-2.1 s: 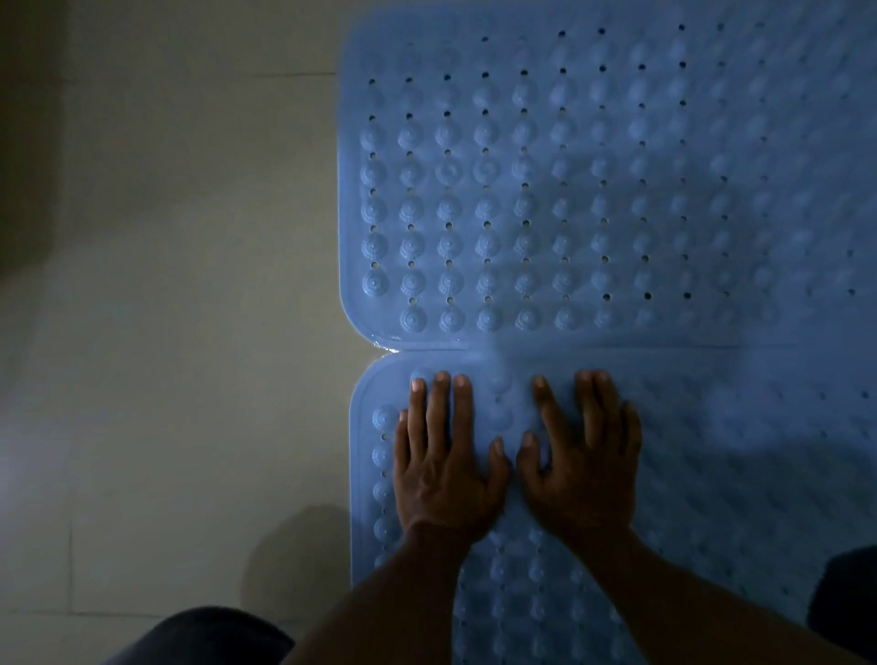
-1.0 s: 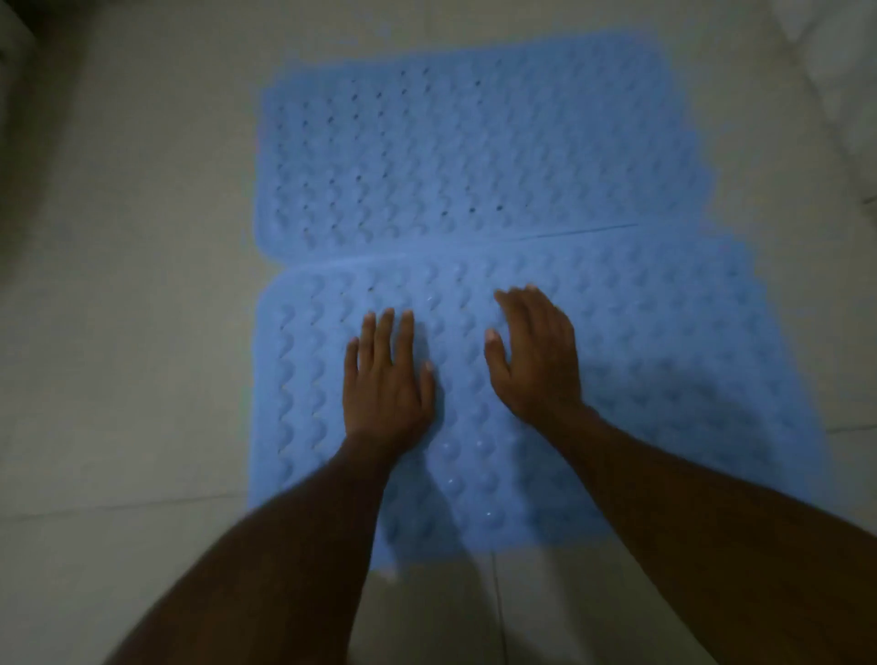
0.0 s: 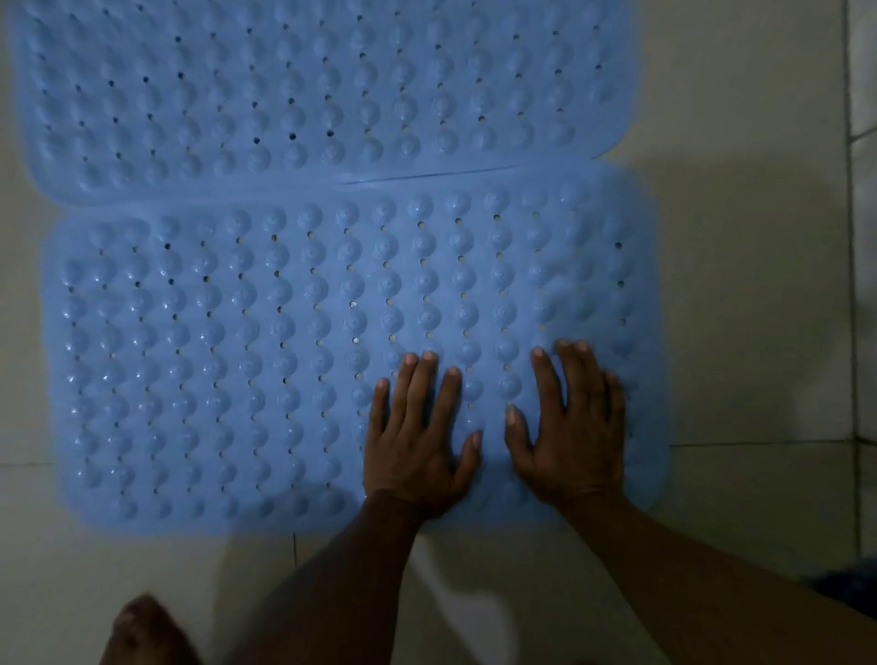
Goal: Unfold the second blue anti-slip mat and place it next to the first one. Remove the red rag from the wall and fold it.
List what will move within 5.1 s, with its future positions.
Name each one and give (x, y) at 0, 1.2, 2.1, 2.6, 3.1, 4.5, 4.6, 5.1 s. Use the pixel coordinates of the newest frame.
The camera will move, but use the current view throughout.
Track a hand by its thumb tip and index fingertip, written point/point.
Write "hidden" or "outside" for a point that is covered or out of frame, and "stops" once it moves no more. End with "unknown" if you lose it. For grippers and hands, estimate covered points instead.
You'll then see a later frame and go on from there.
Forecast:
left hand: (471, 427)/(444, 365) (218, 426)/(201, 372) (187, 405)/(156, 364) (190, 408)/(160, 364) (141, 415)/(117, 359) unknown
right hand: (519, 406)/(550, 351) (278, 401)/(298, 354) (239, 395)/(272, 358) (238, 395)/(271, 360) (207, 403)/(247, 357) unknown

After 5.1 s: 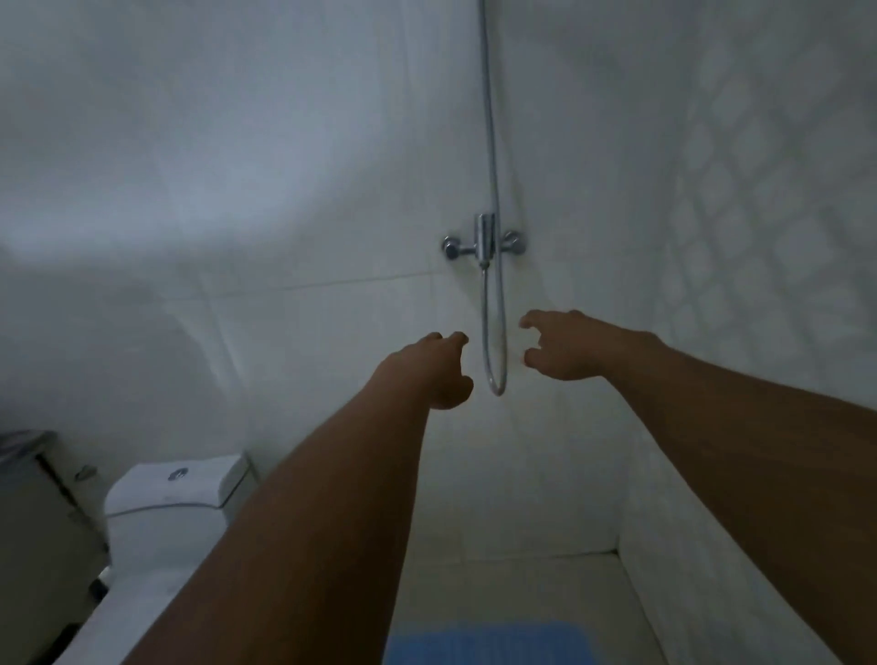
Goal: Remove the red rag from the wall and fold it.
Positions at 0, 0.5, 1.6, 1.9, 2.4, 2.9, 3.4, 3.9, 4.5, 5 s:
left hand: (468, 377)/(464, 332) (794, 225)/(784, 225) unknown
right hand: (520, 353)/(521, 322) outside unknown

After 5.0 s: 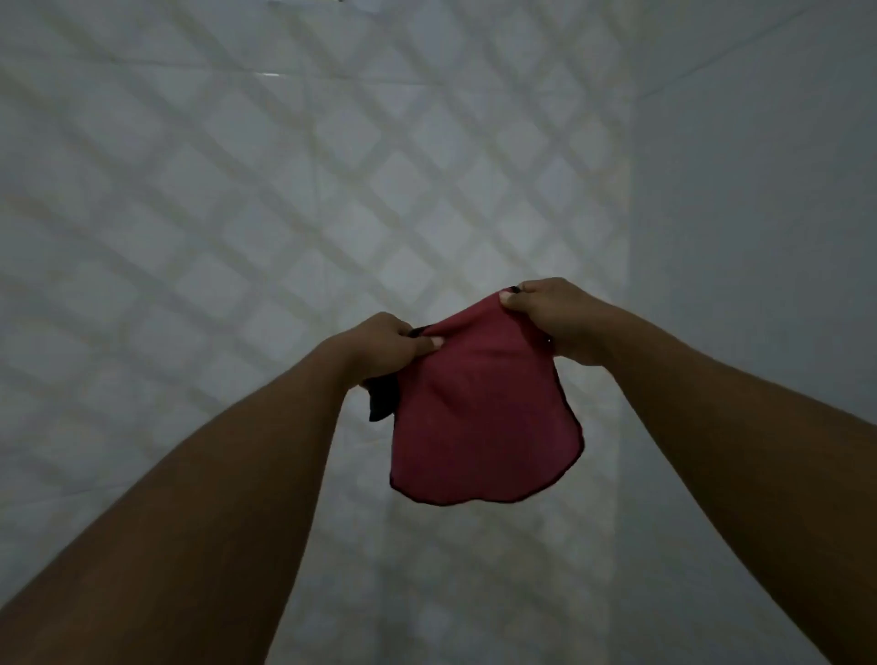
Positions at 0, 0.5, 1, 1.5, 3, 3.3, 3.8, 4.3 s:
red rag with black trim: (480, 407) (268, 506) outside hidden hidden hidden hidden hidden
left hand: (449, 341)/(425, 359) (145, 553)/(121, 550) unknown
right hand: (500, 296)/(498, 316) (310, 379)/(309, 395) outside unknown

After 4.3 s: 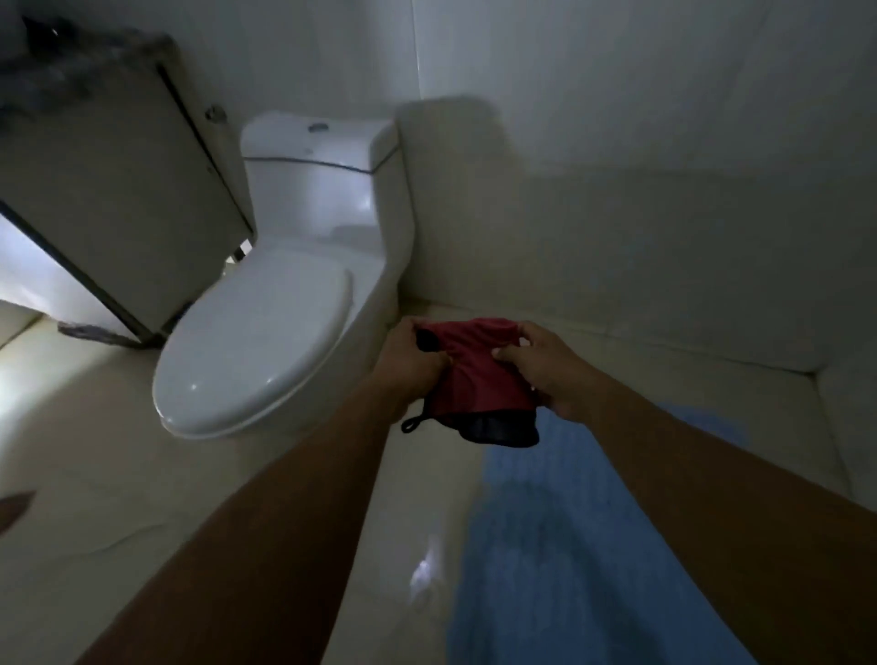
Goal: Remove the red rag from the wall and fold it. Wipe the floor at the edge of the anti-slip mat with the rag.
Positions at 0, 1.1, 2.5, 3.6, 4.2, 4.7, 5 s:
red rag with black trim: (477, 378) (430, 630) (459, 502) (480, 411) (482, 404) (486, 382) (497, 361)
left hand: (446, 363)/(444, 346) (422, 608)/(412, 574) (477, 506)/(475, 477) (497, 411)/(491, 391) (498, 406)/(491, 388) (503, 384)/(497, 367) (513, 363)/(507, 347)
right hand: (492, 351)/(489, 334) (444, 597)/(455, 597) (509, 474)/(519, 454) (523, 430)/(533, 412) (522, 432)/(533, 413) (541, 397)/(552, 383) (541, 399)/(551, 384)

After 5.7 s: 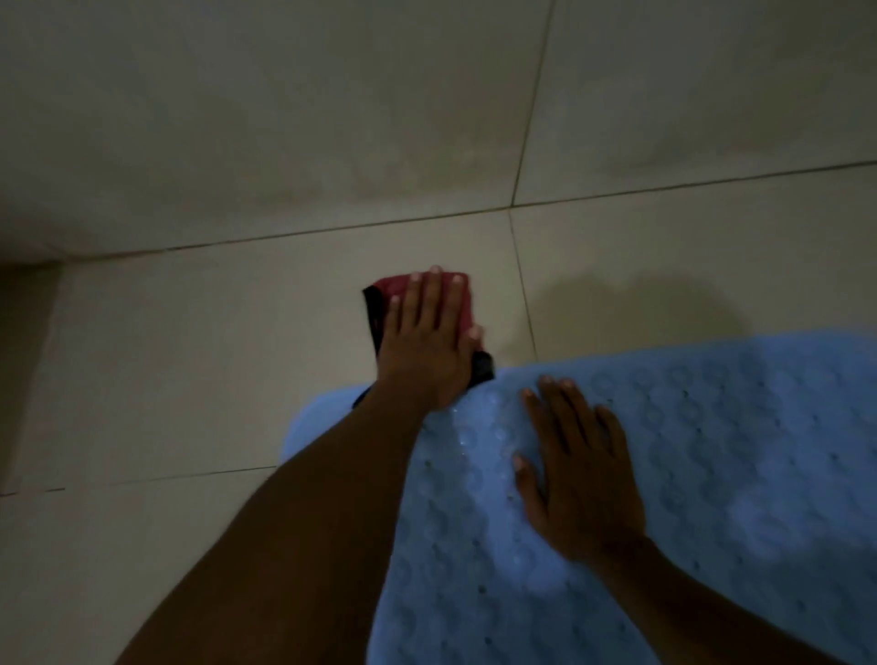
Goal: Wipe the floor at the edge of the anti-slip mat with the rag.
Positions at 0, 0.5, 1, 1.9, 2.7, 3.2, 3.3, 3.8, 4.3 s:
red rag with black trim: (428, 333) (471, 332) (459, 333) (669, 298) outside outside outside outside outside
left hand: (471, 327)/(451, 276) (475, 339)/(456, 286) (459, 463)/(408, 415) (690, 455)/(665, 391) (873, 512)/(837, 432) outside outside outside outside
right hand: (524, 454)/(539, 392) (519, 454)/(540, 390) (446, 315)/(455, 270) (646, 307)/(643, 260) outside outside outside outside outside

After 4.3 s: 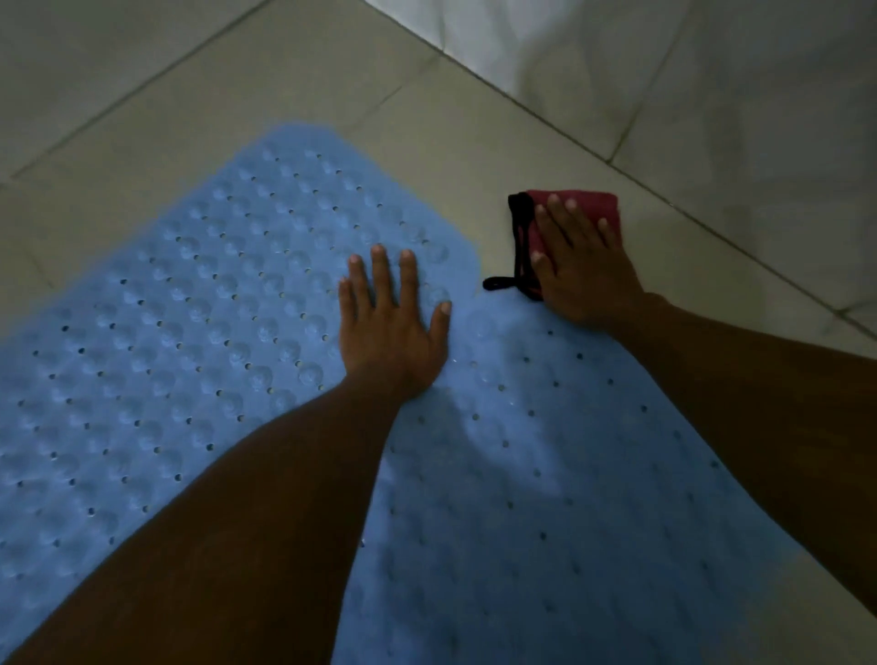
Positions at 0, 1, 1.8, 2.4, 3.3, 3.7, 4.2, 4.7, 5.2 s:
red rag with black trim: (566, 244) (852, 498) (815, 626) outside outside outside outside outside outside
left hand: (439, 300)/(399, 251) (635, 497)/(633, 420) (637, 512)/(620, 434) outside/(535, 628) outside outside outside outside outside
right hand: (540, 252)/(545, 206) (821, 503)/(843, 459) (756, 613)/(816, 572) outside/(795, 621) outside outside outside outside outside

